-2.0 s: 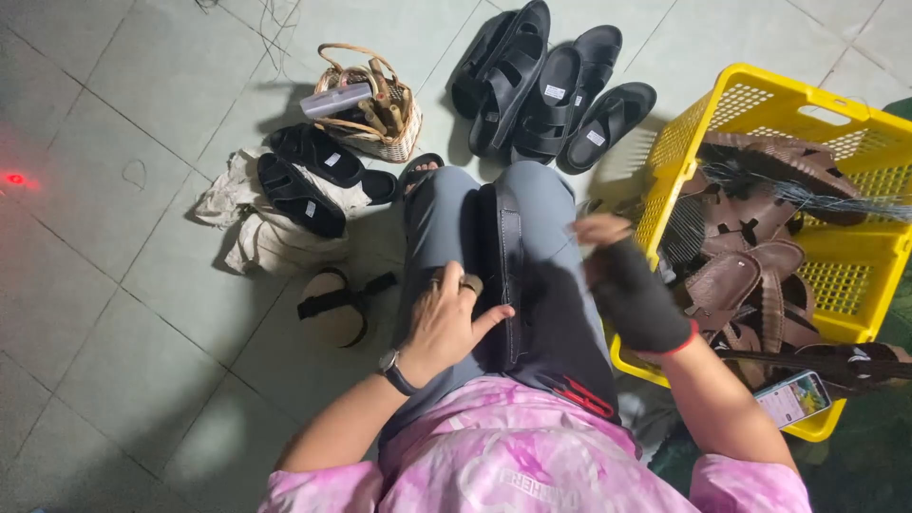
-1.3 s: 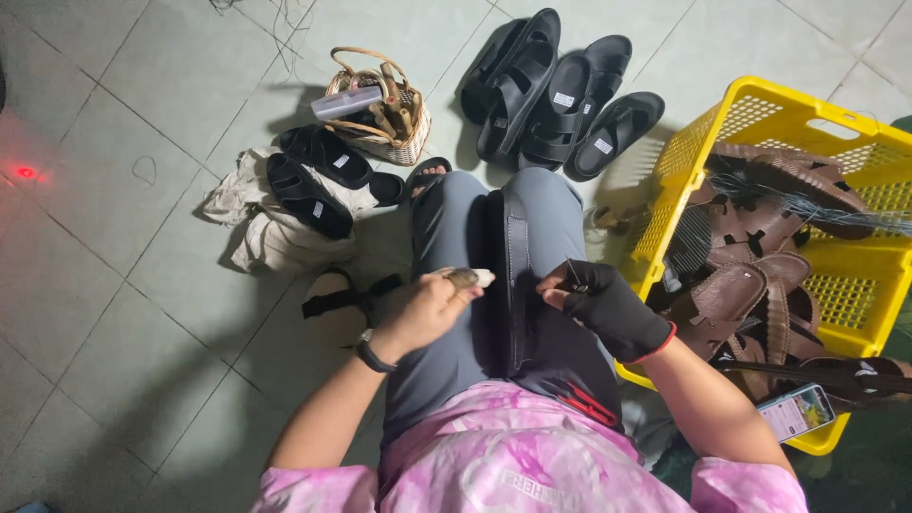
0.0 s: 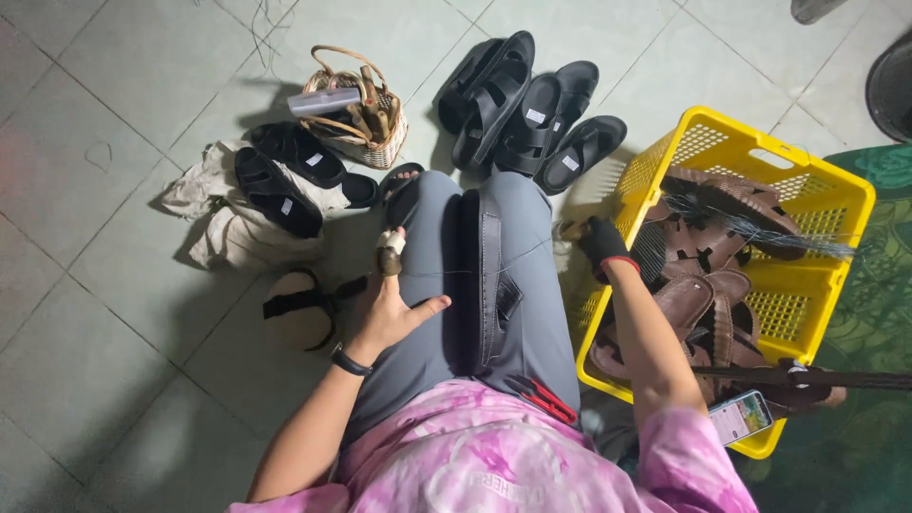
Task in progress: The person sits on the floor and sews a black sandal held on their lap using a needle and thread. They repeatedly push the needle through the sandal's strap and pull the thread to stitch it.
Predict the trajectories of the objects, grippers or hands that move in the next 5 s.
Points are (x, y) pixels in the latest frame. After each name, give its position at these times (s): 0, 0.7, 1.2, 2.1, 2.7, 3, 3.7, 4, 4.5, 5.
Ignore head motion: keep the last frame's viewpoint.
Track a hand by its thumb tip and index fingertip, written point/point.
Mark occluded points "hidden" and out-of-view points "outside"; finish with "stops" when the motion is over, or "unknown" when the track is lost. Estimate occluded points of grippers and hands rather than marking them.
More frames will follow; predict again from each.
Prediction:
sewing needle (awl): hidden hidden hidden hidden hidden (589, 260) (511, 277) stops
thin dark thread: (459, 272) (528, 272) (531, 271) (535, 272) (533, 267) (529, 266) (543, 258) (542, 258) hidden hidden
left hand: (454, 299)/(404, 231) (459, 312)/(419, 249) (447, 308)/(409, 250) (454, 304)/(416, 250) (468, 302)/(429, 249) (448, 289)/(462, 265) (510, 309)/(484, 237) stops
right hand: (578, 241)/(583, 225) (573, 251)/(584, 245) (569, 247)/(571, 239) (563, 259)/(570, 250) (571, 238)/(580, 232) (589, 273)/(580, 235) (532, 298)/(516, 267) (532, 299)/(516, 271) (549, 316)/(532, 290) (551, 313)/(525, 282)

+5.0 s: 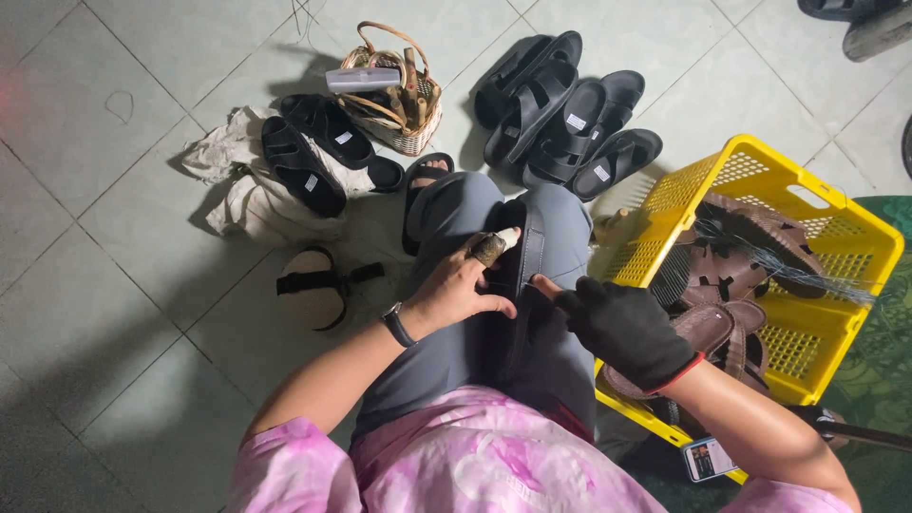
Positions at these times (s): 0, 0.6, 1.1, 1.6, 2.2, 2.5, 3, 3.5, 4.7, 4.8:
sewing needle (awl): (534, 282) (537, 285) (534, 281) (549, 305) (543, 280) (541, 268) (576, 282) (557, 275) (558, 296) (555, 304)
thin dark thread: hidden hidden hidden (567, 272) (555, 278) (549, 280) (540, 285) (482, 266) hidden hidden
left hand: (529, 318)/(516, 236) (534, 320)/(513, 240) (511, 289)/(507, 264) (541, 294)/(528, 292) (528, 302)/(503, 261) (519, 287)/(507, 308) (518, 287)/(501, 275) (454, 230)/(441, 238) (513, 305)/(510, 223) (515, 305)/(511, 224)
right hand: (570, 322)/(549, 288) (553, 313)/(547, 284) (550, 299)/(543, 271) (588, 338)/(568, 314) (728, 250)/(726, 241) (553, 304)/(550, 242) (548, 303)/(546, 297) (556, 295)/(554, 265) (545, 311)/(541, 298) (549, 322)/(538, 307)

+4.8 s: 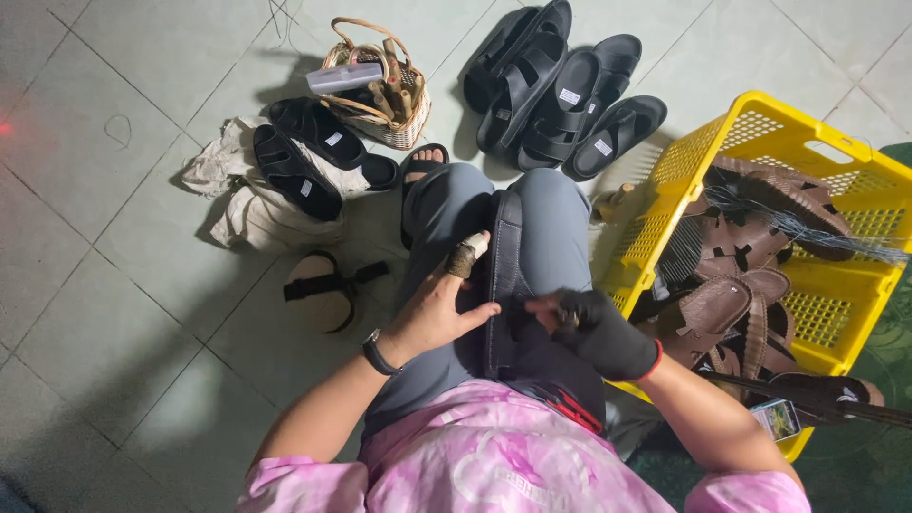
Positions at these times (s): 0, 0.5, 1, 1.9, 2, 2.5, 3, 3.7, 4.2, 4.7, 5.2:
sewing needle (awl): (547, 304) (543, 281) (528, 296) (522, 287) (521, 286) (517, 281) (518, 276) (516, 276) (520, 275) (516, 278) (553, 276)
thin dark thread: hidden hidden (557, 238) hidden hidden hidden hidden hidden hidden (499, 270) (537, 278)
left hand: (505, 308)/(491, 227) (508, 313)/(494, 237) (509, 309)/(495, 233) (496, 272)/(485, 266) (483, 272)/(478, 269) (492, 295)/(483, 258) (506, 302)/(497, 240) (509, 300)/(491, 251) (514, 300)/(502, 244) (490, 277)/(492, 259) (527, 291)/(507, 258)
right hand: (542, 322)/(530, 308) (520, 301)/(545, 232) (548, 317)/(544, 311) (637, 280)/(645, 255) (578, 306)/(578, 274) (545, 308)/(521, 275) (551, 309)/(531, 286) (542, 305)/(534, 288) (531, 292)/(533, 277) (538, 301)/(522, 271) (604, 333)/(586, 290)

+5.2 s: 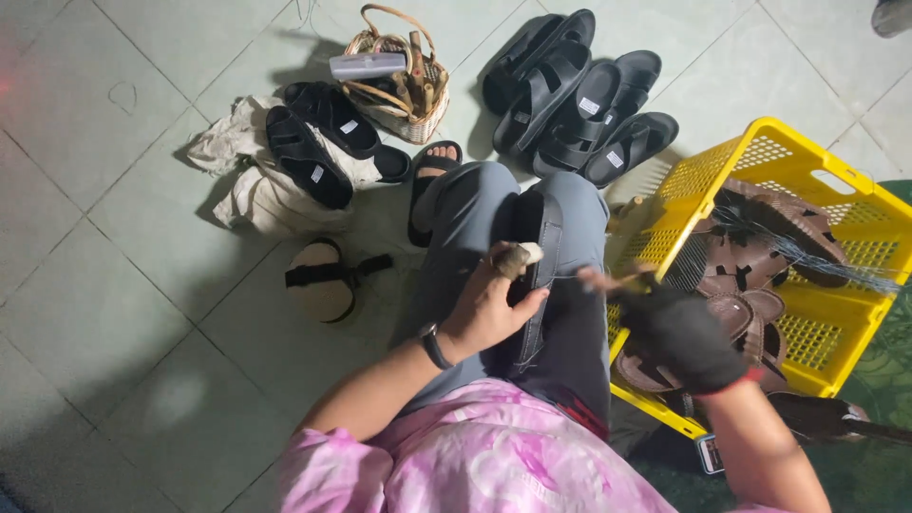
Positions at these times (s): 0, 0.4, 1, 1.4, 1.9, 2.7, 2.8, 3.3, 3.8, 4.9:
sewing needle (awl): (576, 278) (561, 286) (552, 259) (586, 299) (576, 275) (545, 271) (544, 271) (544, 276) (543, 271) (574, 282)
thin dark thread: (560, 278) (545, 281) (525, 274) (513, 270) (512, 266) hidden hidden hidden (527, 263) hidden
left hand: (551, 290)/(534, 256) (553, 302)/(532, 304) (524, 294)/(499, 296) (489, 231)/(517, 246) (528, 294)/(487, 260) (535, 302)/(524, 228) (535, 302)/(524, 228) (535, 301)/(526, 236) (537, 307)/(508, 292) (552, 284)/(541, 280)
right hand: (623, 338)/(608, 294) (575, 310)/(573, 295) (568, 290)/(560, 237) (569, 311)/(561, 301) (545, 291)/(546, 284) (567, 292)/(552, 269) (565, 293)/(550, 271) (566, 313)/(554, 285) (557, 299)/(562, 276) (616, 324)/(597, 293)

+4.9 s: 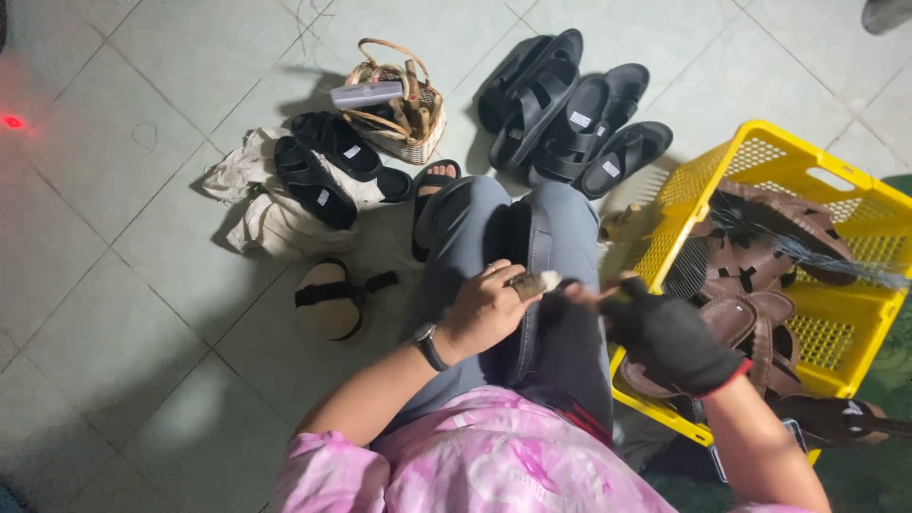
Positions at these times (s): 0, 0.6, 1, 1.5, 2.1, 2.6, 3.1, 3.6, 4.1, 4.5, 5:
sewing needle (awl): (567, 291) (557, 289) (551, 287) (582, 285) (554, 272) (537, 269) (540, 274) (540, 278) (537, 274) (534, 274) (529, 275)
thin dark thread: hidden hidden hidden (542, 286) (500, 263) hidden hidden hidden hidden hidden (516, 272)
left hand: (544, 294)/(533, 290) (529, 318)/(513, 292) (508, 267)/(520, 284) (522, 292)/(503, 267) (447, 245)/(451, 201) (532, 303)/(511, 240) (530, 308)/(514, 243) (532, 310)/(515, 244) (542, 312)/(523, 236) (537, 318)/(522, 241) (506, 279)/(514, 272)
right hand: (611, 330)/(590, 300) (720, 229)/(723, 229) (564, 318)/(557, 281) (560, 295)/(553, 286) (578, 302)/(562, 261) (563, 294)/(539, 261) (580, 308)/(543, 267) (553, 304)/(541, 266) (559, 309)/(542, 278) (547, 298)/(531, 264) (546, 301)/(541, 263)

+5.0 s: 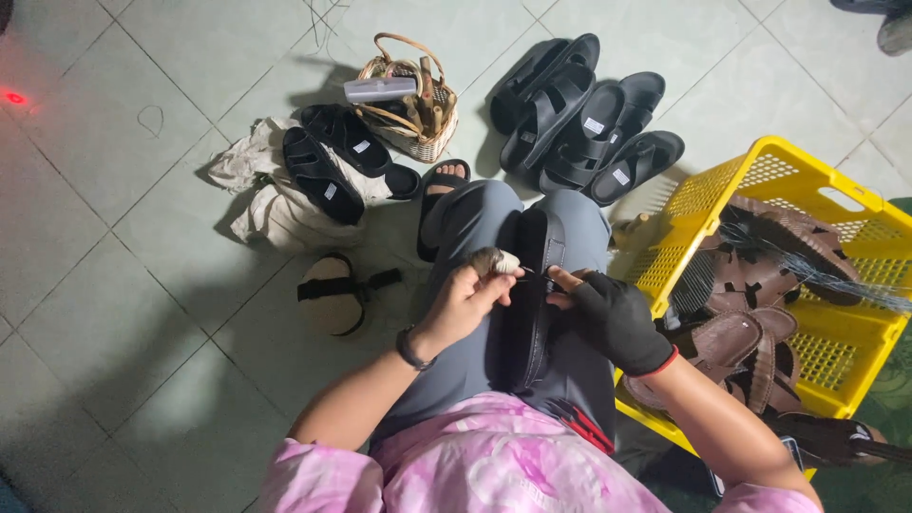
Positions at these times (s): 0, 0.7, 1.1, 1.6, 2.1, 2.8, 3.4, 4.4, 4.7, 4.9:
sewing needle (awl): (539, 274) (561, 298) (568, 295) (577, 292) (582, 285) (548, 265) (545, 263) (536, 262) (547, 264) (584, 275)
thin dark thread: (526, 269) hidden hidden (550, 281) (544, 276) hidden hidden (524, 257) hidden hidden
left hand: (516, 276)/(523, 270) (558, 286)/(540, 286) (543, 310)/(536, 301) (525, 248)/(523, 248) (532, 287)/(508, 258) (536, 295)/(526, 227) (538, 299)/(525, 230) (513, 261)/(519, 248) (522, 274)/(520, 248) (552, 281)/(538, 255)
right hand: (554, 300)/(552, 262) (596, 339)/(582, 313) (712, 262)/(702, 255) (567, 312)/(566, 295) (559, 284)/(553, 275) (568, 293)/(551, 253) (571, 296)/(551, 259) (550, 293)/(546, 256) (573, 301)/(551, 265) (616, 326)/(604, 289)

